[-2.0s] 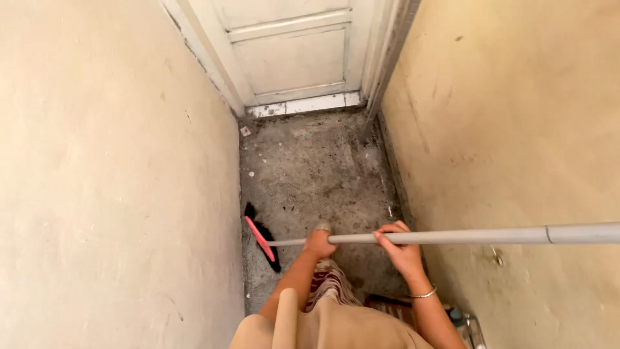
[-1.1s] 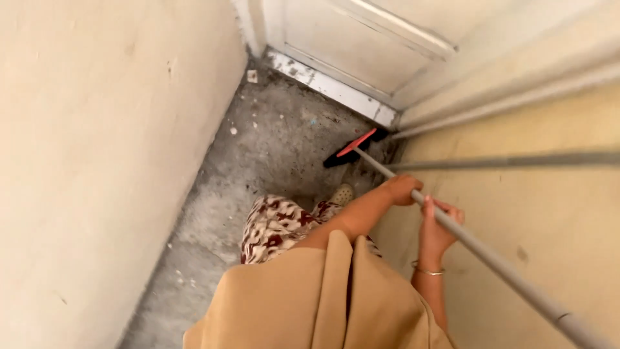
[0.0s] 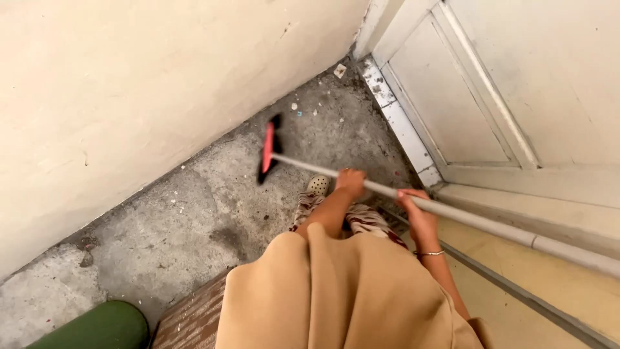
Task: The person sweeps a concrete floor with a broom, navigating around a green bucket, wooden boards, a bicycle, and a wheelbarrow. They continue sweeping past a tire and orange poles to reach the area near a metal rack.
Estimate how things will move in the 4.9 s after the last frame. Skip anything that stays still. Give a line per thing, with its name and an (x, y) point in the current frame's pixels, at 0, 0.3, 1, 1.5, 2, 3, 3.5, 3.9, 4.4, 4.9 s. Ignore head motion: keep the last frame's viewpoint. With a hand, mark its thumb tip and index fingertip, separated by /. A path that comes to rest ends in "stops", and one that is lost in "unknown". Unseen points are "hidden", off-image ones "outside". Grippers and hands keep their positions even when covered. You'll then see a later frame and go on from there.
broom with gray handle, red head and black bristles: (330, 173) (364, 149) (335, 136) (399, 73) (402, 59) (411, 51) (350, 92) (405, 55) (322, 115) (401, 45)
left hand: (365, 188)/(365, 181) (411, 163)/(412, 156) (384, 141)/(380, 135) (448, 79)/(444, 72) (445, 53)/(439, 53) (463, 41)/(459, 37) (392, 85)/(385, 84) (465, 49)/(461, 42) (360, 114)/(355, 108) (452, 46)/(451, 39)
right hand: (407, 192)/(407, 192) (485, 159)/(484, 160) (448, 112)/(447, 114) (510, 37)/(510, 40) (505, 9)/(507, 10) outside (430, 51)/(429, 51) outside/(524, 7) (397, 78)/(393, 76) outside

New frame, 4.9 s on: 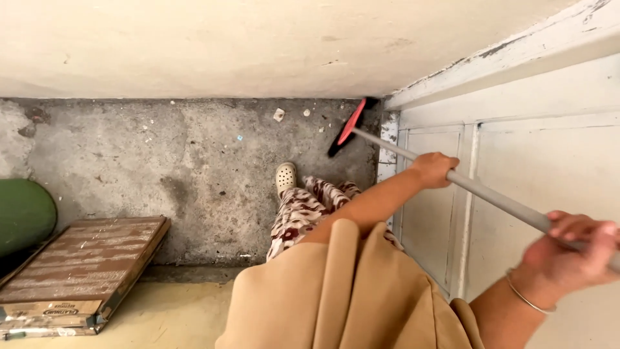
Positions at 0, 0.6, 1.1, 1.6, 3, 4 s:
broom with gray handle, red head and black bristles: (407, 154) (296, 150) (372, 146) (314, 153) (289, 144) (379, 159)
left hand: (448, 179)/(452, 172) (332, 166)/(333, 156) (406, 170)/(415, 163) (351, 171)/(355, 165) (336, 161)/(337, 155) (414, 186)/(421, 175)
right hand: (607, 232)/(591, 237) (440, 173)/(437, 182) (516, 194)/(504, 211) (417, 187)/(411, 204) (390, 151)/(385, 161) (513, 218)/(497, 223)

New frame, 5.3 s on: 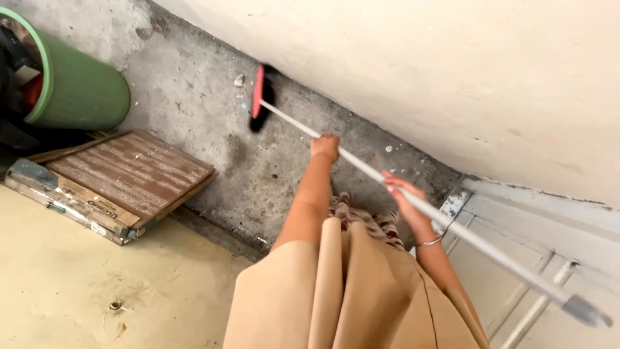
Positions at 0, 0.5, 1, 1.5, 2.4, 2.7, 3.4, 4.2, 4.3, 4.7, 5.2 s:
broom with gray handle, red head and black bristles: (310, 132) (282, 123) (228, 122) (343, 246) (361, 289) (338, 266) (309, 270) (327, 250) (341, 253) (233, 156) (230, 201)
left hand: (340, 149)/(343, 142) (323, 135)/(325, 131) (249, 67)/(247, 69) (323, 205)/(321, 210) (339, 240)/(339, 243) (321, 221)/(315, 225) (304, 215)/(300, 218) (325, 204)/(320, 207) (332, 210)/(330, 212) (231, 104)/(227, 105) (237, 148)/(234, 155)
right hand: (391, 187)/(386, 186) (361, 152)/(355, 156) outside (284, 213)/(286, 217) (312, 269)/(313, 273) (301, 249)/(302, 255) (292, 234)/(290, 238) (284, 212)/(285, 217) (292, 216)/(294, 221) (186, 92)/(190, 99) (191, 129)/(193, 137)

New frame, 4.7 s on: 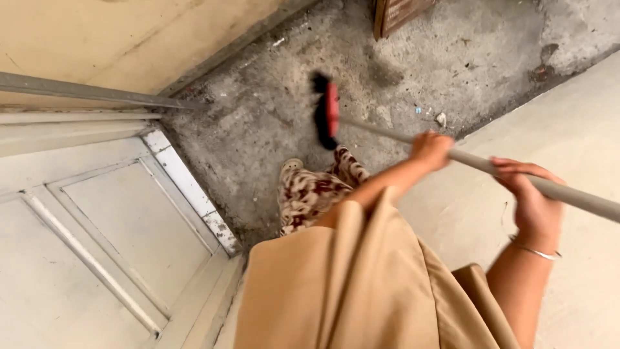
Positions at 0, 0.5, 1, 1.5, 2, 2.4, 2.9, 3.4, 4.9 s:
broom with gray handle, red head and black bristles: (405, 139) (371, 118) (470, 85) (446, 97) (465, 175) (351, 229) (409, 161) (412, 174) (475, 153)
left hand: (445, 157)/(447, 153) (409, 146)/(406, 140) (490, 137)/(488, 136) (458, 146)/(455, 142) (438, 218)/(437, 209) (315, 256)/(320, 256) (373, 171)/(375, 174) (368, 198)/(367, 205) (409, 173)/(420, 177)
right hand: (510, 177)/(501, 177) (479, 164)/(471, 161) (531, 141)/(528, 134) (516, 171)/(515, 163) (415, 276)/(421, 274) (276, 338)/(278, 328) (341, 213)/(342, 209) (335, 252)/(333, 241) (399, 253)/(403, 241)

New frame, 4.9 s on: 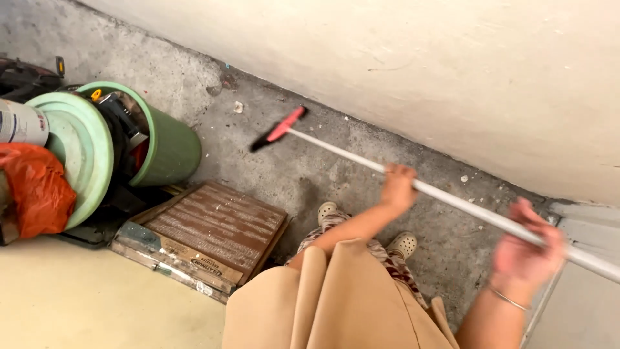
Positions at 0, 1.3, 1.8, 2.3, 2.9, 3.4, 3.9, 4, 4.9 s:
broom with gray handle, red head and black bristles: (378, 167) (327, 154) (351, 153) (344, 162) (354, 188) (333, 213) (269, 210) (252, 189) (282, 141)
left hand: (418, 191)/(415, 180) (359, 179)/(356, 173) (383, 178)/(384, 172) (382, 179)/(379, 173) (401, 194)/(398, 190) (370, 215)/(369, 208) (312, 209)/(310, 204) (294, 196)/(293, 191) (328, 158)/(323, 157)
right hand: (550, 227)/(535, 231) (415, 193)/(401, 193) (436, 185)/(422, 188) (442, 186)/(430, 198) (500, 213)/(486, 220) (437, 246)/(428, 253) (331, 238)/(328, 236) (310, 229)/(309, 224) (385, 186)/(380, 185)

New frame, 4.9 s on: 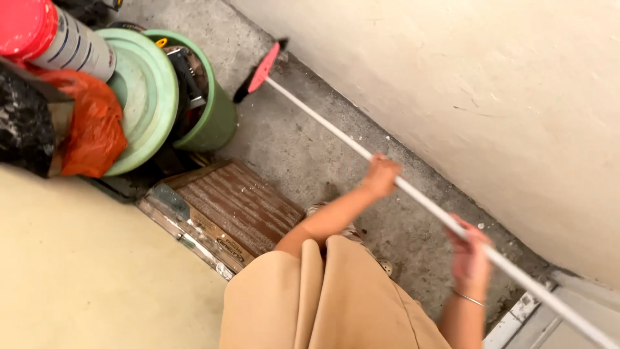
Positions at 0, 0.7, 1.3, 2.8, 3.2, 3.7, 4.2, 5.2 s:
broom with gray handle, red head and black bristles: (365, 154) (352, 141) (330, 111) (324, 41) (277, 12) (237, 10) outside outside
left hand: (402, 183)/(397, 181) (385, 170)/(384, 166) (355, 138)/(353, 133) (358, 69)/(359, 67) (317, 33)/(316, 28) outside outside outside
right hand: (472, 232)/(465, 228) (452, 207)/(444, 206) (395, 161)/(388, 158) (413, 37)/(410, 41) (352, 5)/(353, 11) outside outside outside

